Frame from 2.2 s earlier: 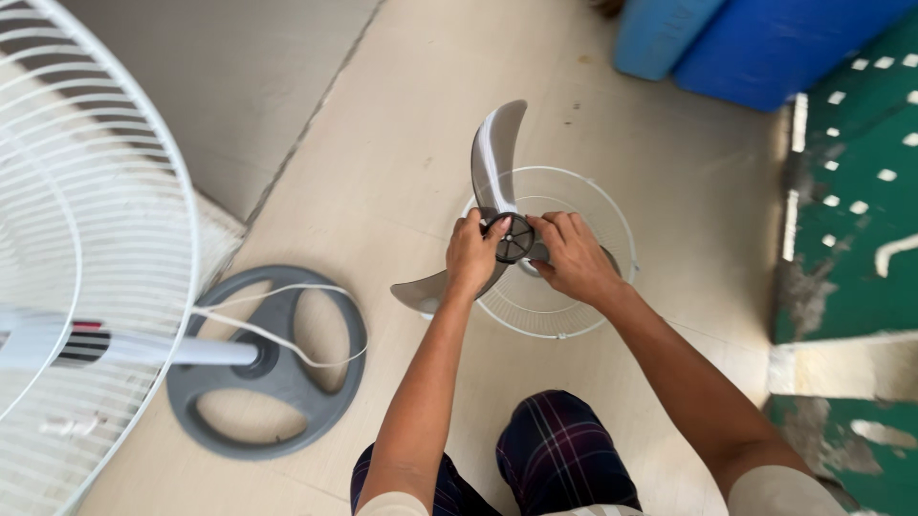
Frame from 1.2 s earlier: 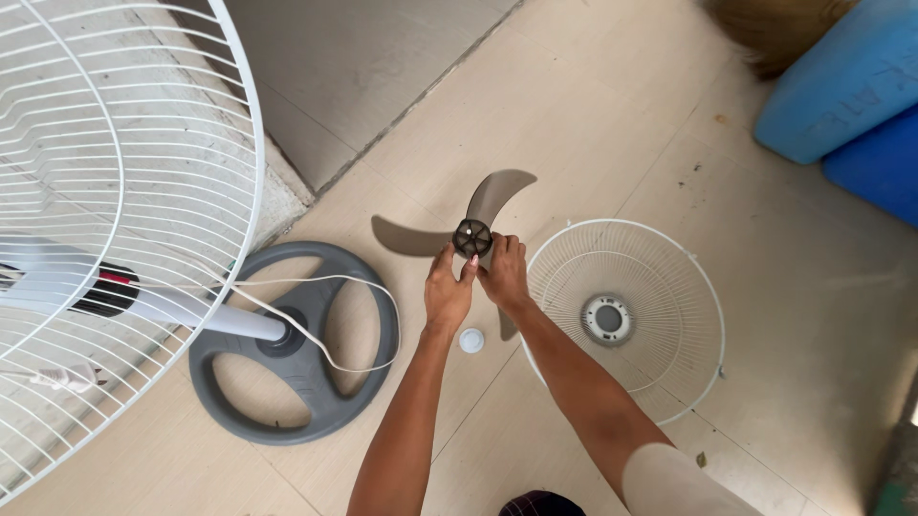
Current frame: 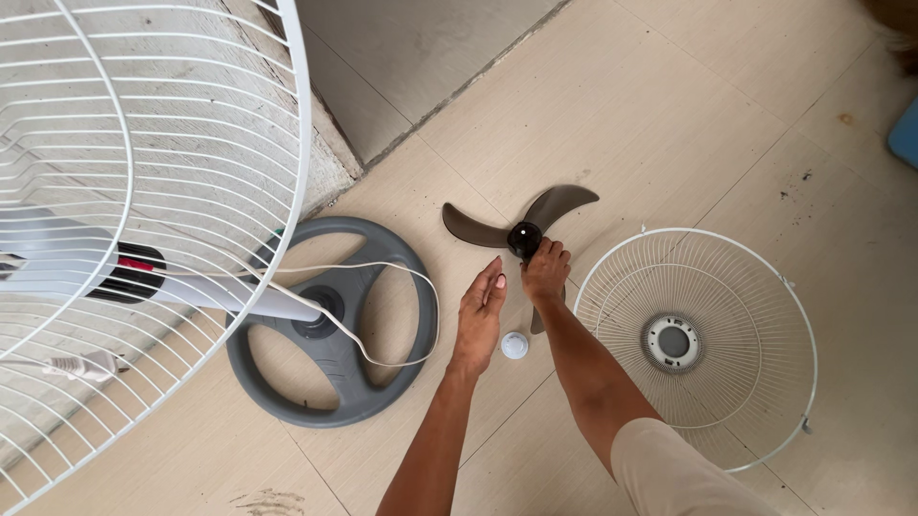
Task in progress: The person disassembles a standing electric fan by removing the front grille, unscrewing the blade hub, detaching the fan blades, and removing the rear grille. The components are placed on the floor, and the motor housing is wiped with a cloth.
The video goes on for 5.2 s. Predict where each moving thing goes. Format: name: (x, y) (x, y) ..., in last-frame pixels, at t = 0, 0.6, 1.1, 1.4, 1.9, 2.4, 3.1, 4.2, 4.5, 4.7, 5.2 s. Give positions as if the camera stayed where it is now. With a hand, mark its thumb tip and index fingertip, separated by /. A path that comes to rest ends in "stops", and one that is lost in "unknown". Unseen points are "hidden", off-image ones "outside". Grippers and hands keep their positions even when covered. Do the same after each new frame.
left hand: (502, 277)/(499, 260) (511, 279)/(505, 256) (421, 309)/(406, 270) (189, 396)/(207, 352) outside unknown
right hand: (522, 265)/(544, 243) (514, 251)/(542, 224) (428, 260)/(448, 224) (235, 325)/(247, 280) outside outside outside outside outside outside outside

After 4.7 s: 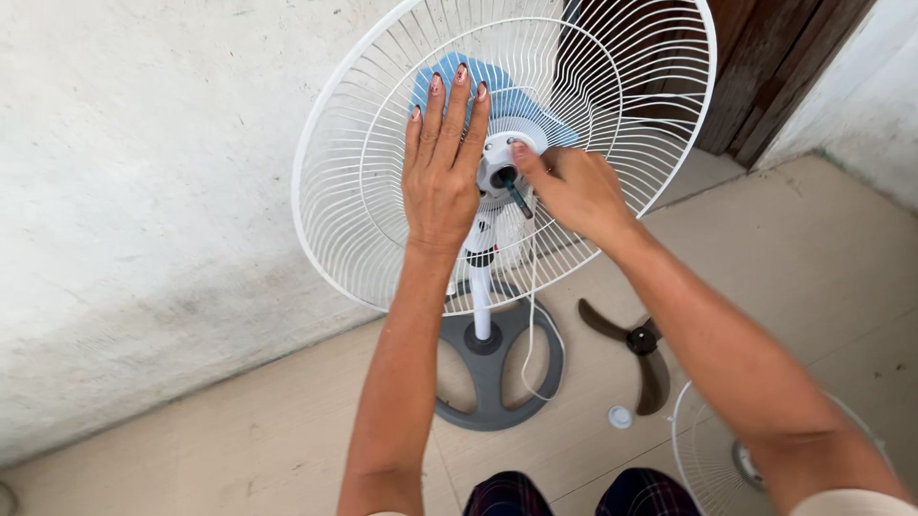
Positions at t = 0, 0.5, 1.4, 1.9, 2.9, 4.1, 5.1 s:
white plastic grille lock nut: (501, 172) (505, 168) (495, 168) (493, 171) (489, 163) (495, 157) (487, 159)
left hand: (451, 137)/(485, 93) (454, 139)/(482, 96) (466, 158)/(465, 97) (466, 175)/(450, 109) (467, 223)/(420, 170) (458, 220)/(416, 165) (452, 219)/(413, 168)
right hand: (517, 153)/(539, 188) (476, 173)/(527, 203) (484, 212)/(483, 174) (501, 243)/(499, 215) (478, 191)/(520, 175) (468, 168)/(524, 198) (505, 185)/(503, 151)

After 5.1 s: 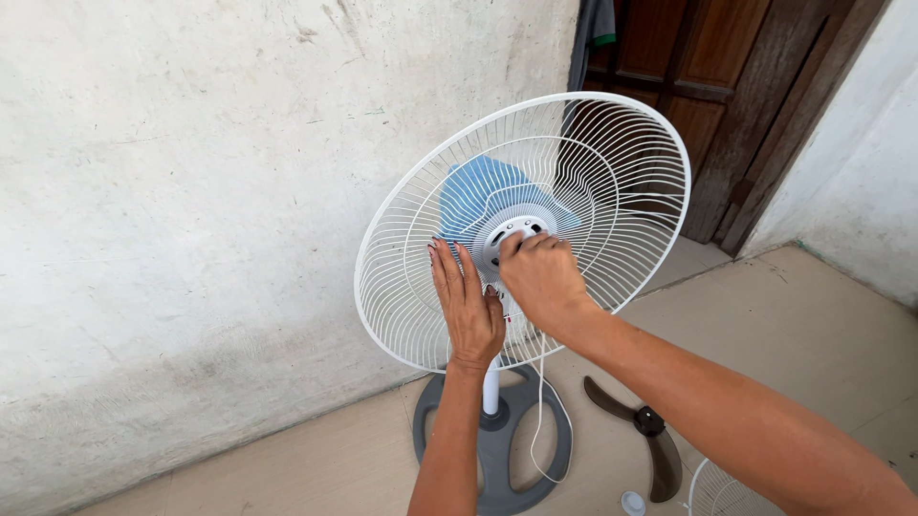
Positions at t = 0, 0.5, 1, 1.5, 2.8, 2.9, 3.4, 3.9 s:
left hand: (485, 290)/(457, 246) (490, 291)/(461, 244) (521, 279)/(465, 241) (503, 266)/(463, 242) (517, 270)/(464, 239) stops
right hand: (530, 262)/(529, 235) (520, 242)/(573, 267) (507, 262)/(549, 272) (527, 258)/(530, 241) (527, 219)/(530, 270) (530, 218)/(529, 270) (515, 247)/(540, 256) (522, 268)/(518, 241)

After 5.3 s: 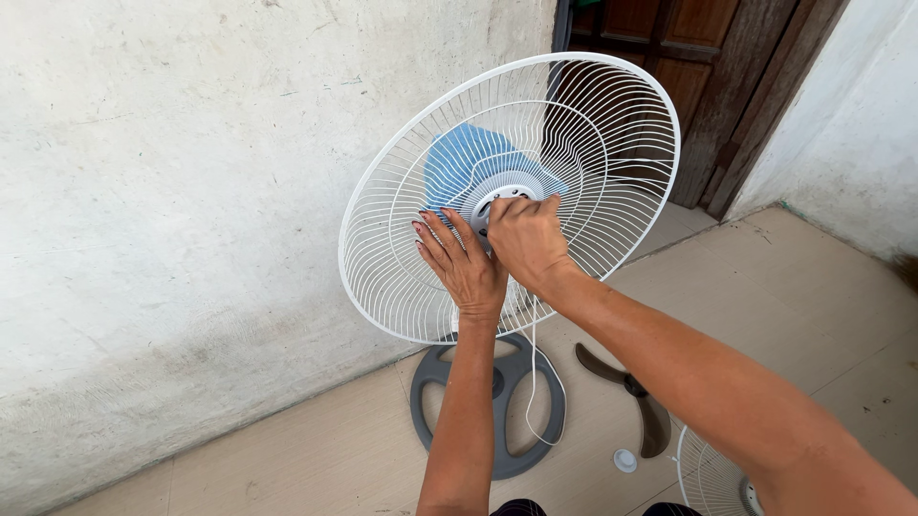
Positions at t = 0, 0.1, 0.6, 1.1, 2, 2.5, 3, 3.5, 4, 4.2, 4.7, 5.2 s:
left hand: (498, 230)/(446, 211) (498, 232)/(447, 212) (508, 241)/(448, 213) (508, 239)/(446, 213) (453, 259)/(426, 225) (446, 255)/(453, 228) (448, 251)/(450, 223) (449, 253)/(453, 225) (452, 252)/(459, 224) stops
right hand: (511, 223)/(519, 203) (511, 225)/(516, 199) (516, 193)/(547, 242) (490, 233)/(536, 227) (502, 197)/(544, 244) (491, 224)/(536, 222) (511, 235)/(497, 212) (515, 189)/(517, 242) (498, 242)/(539, 208) (514, 232)/(515, 207) (517, 240)/(497, 213) (507, 192)/(533, 245)

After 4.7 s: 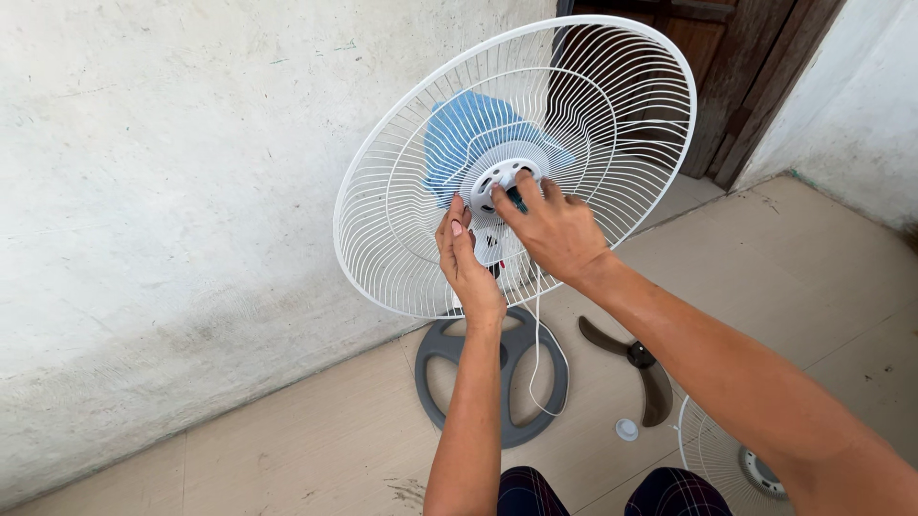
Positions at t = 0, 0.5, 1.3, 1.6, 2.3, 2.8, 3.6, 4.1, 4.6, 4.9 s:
white plastic grille lock nut: (509, 188) (510, 193) (503, 194) (508, 195) (510, 193) (514, 189) (527, 203) (538, 214) (549, 217) (569, 219)
left hand: (454, 225)/(459, 195) (458, 224)/(462, 194) (460, 225)/(467, 194) (458, 224)/(466, 193) (458, 226)/(464, 193) (456, 227)/(466, 184) (470, 229)/(456, 184) (490, 233)/(473, 181) (498, 230)/(470, 182) (504, 230)/(474, 181)
right hand: (523, 214)/(502, 186) (512, 163)/(539, 220) (508, 210)/(518, 180) (510, 213)/(500, 196) (495, 202)/(546, 183) (494, 189)/(537, 180) (510, 219)/(537, 187) (525, 230)/(551, 199) (538, 234)/(560, 203) (556, 236)/(580, 204)

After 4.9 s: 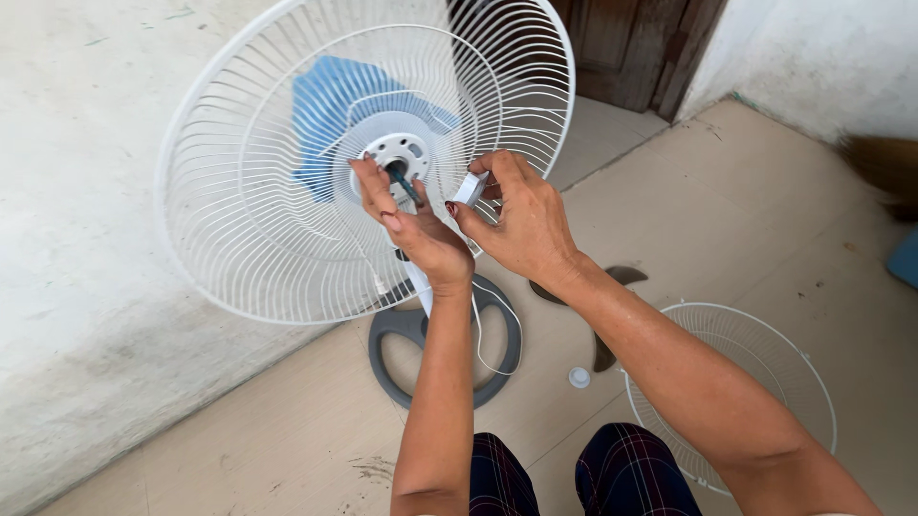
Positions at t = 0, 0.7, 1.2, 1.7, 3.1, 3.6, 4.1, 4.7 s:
white plastic grille lock nut: (469, 189) (514, 207) (571, 239) (606, 304) (584, 356) (586, 371) (587, 386) (587, 386)
left hand: (387, 214)/(357, 158) (418, 267)/(389, 203) (506, 281)/(494, 242) (551, 285)/(543, 271) (559, 344)/(558, 354) (557, 331)/(554, 335) (535, 294)/(529, 277) (430, 260)/(414, 220)
right hand: (457, 210)/(480, 171) (505, 224)/(523, 188) (561, 251)/(579, 221) (595, 312)/(616, 288) (575, 362)/(582, 336) (563, 342)/(573, 324) (542, 270)/(548, 255) (470, 194)/(472, 171)

